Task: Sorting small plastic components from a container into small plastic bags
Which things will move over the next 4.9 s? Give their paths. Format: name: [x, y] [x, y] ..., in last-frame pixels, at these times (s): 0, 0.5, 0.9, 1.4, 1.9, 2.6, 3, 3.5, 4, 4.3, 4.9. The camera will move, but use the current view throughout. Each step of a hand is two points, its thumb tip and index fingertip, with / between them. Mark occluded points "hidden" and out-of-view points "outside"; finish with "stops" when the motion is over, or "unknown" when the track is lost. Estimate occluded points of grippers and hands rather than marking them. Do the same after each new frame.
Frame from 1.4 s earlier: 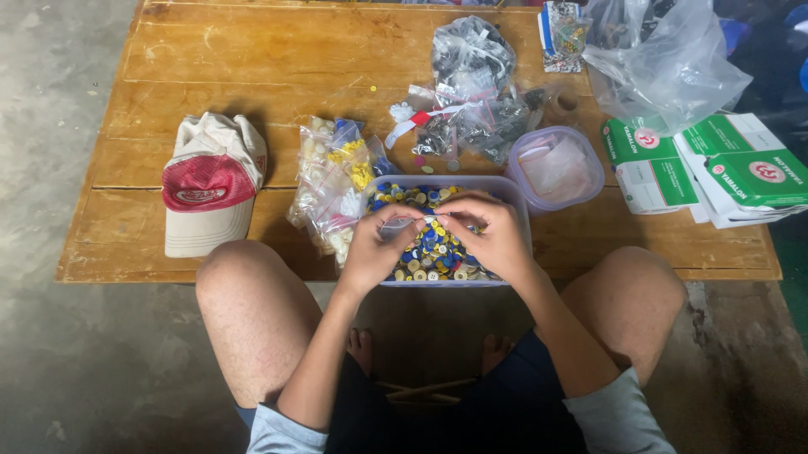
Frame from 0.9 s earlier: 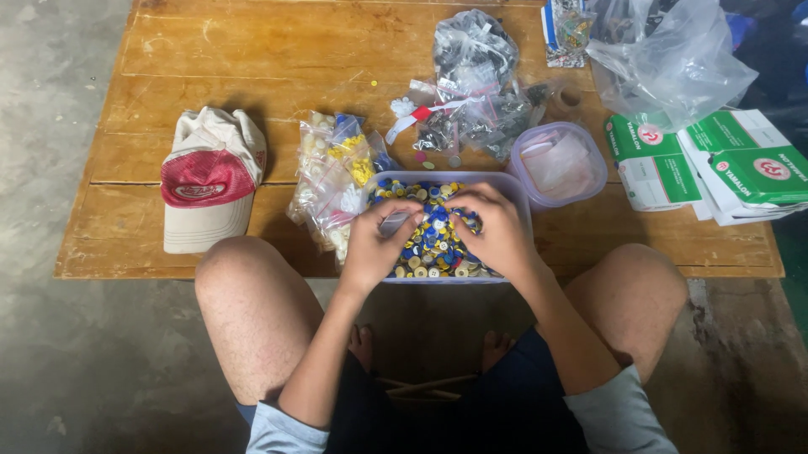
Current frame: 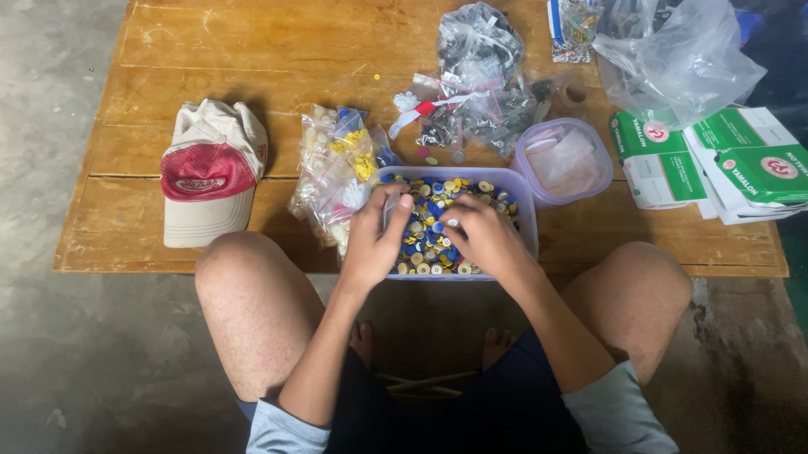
small clear plastic bag: [391, 208] [390, 212] [391, 208] [416, 218] [417, 221] [411, 212] [409, 214] [411, 214] [412, 214] [409, 212] [404, 207]
blue plastic button: hidden hidden hidden [457, 195] [428, 206] hidden hidden hidden hidden hidden hidden
left hand: [403, 195]/[410, 192] [406, 193]/[416, 191] [398, 194]/[418, 193] [440, 219]/[424, 188] [444, 234]/[430, 200] [431, 209]/[421, 191] [428, 208]/[422, 196] [430, 208]/[422, 194] [432, 211]/[423, 196] [430, 207]/[420, 195] [417, 197]/[415, 192]
right hand: [448, 226]/[441, 222] [453, 218]/[445, 201] [441, 220]/[434, 213] [460, 204]/[454, 190] [448, 213]/[428, 192] [447, 219]/[440, 212] [455, 211]/[445, 205] [449, 227]/[432, 227] [447, 231]/[441, 229] [450, 233]/[447, 230] [450, 219]/[447, 221]

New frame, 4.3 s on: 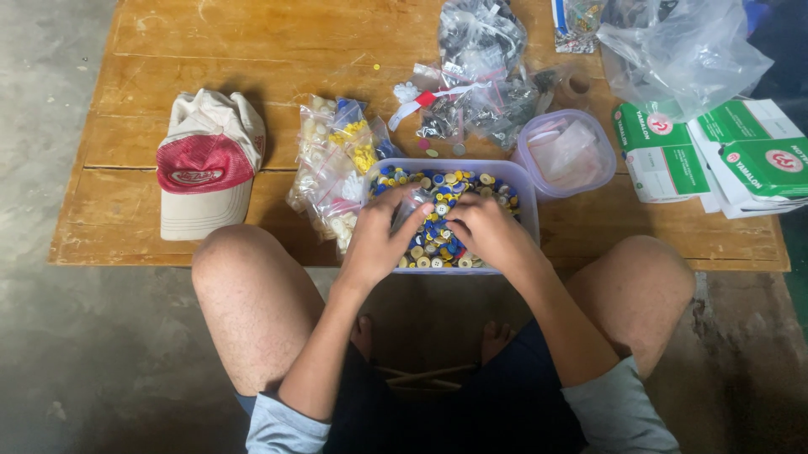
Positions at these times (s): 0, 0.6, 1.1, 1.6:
left hand: [431, 200]/[421, 187] [418, 189]/[415, 184] stops
right hand: [450, 226]/[448, 223] [451, 212]/[447, 213] [431, 230]/[427, 222] [432, 218]/[425, 217]

